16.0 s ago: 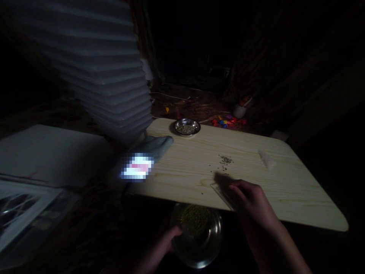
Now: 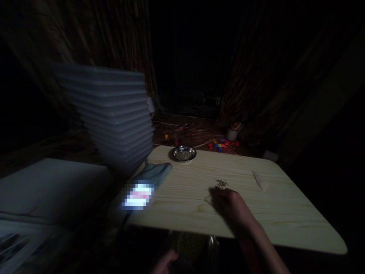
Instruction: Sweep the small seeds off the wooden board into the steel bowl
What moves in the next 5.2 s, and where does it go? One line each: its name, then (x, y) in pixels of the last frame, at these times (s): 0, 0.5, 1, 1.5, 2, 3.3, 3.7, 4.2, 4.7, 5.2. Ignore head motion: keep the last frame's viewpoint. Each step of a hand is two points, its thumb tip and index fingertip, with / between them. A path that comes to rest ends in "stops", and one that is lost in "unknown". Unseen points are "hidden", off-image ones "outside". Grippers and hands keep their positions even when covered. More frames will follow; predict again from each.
steel bowl of green beans: hidden hidden hidden (192, 255) (200, 256) (201, 262) (198, 260) (200, 261) stops
clear plastic scraper: (212, 201) (216, 198) (225, 202) (234, 207) (226, 205) (219, 218) (213, 217) (230, 197) (217, 203) (222, 211)

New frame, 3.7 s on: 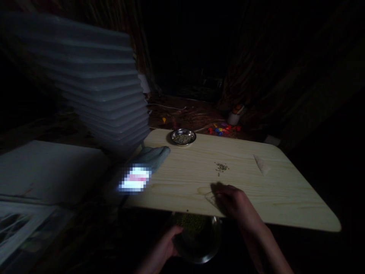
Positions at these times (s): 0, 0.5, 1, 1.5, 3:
steel bowl of green beans: (197, 237) (199, 238) (200, 238) (199, 239) (181, 234)
clear plastic scraper: (213, 199) (229, 181) (216, 187) (221, 194) (195, 199)
left hand: (182, 226)/(185, 221) (184, 226)/(187, 221) (185, 226)/(188, 221) (183, 228)/(188, 225) (166, 227)/(172, 221)
right hand: (220, 196)/(213, 192) (236, 177)/(232, 175) (225, 185)/(220, 183) (230, 193)/(224, 188) (203, 195)/(198, 196)

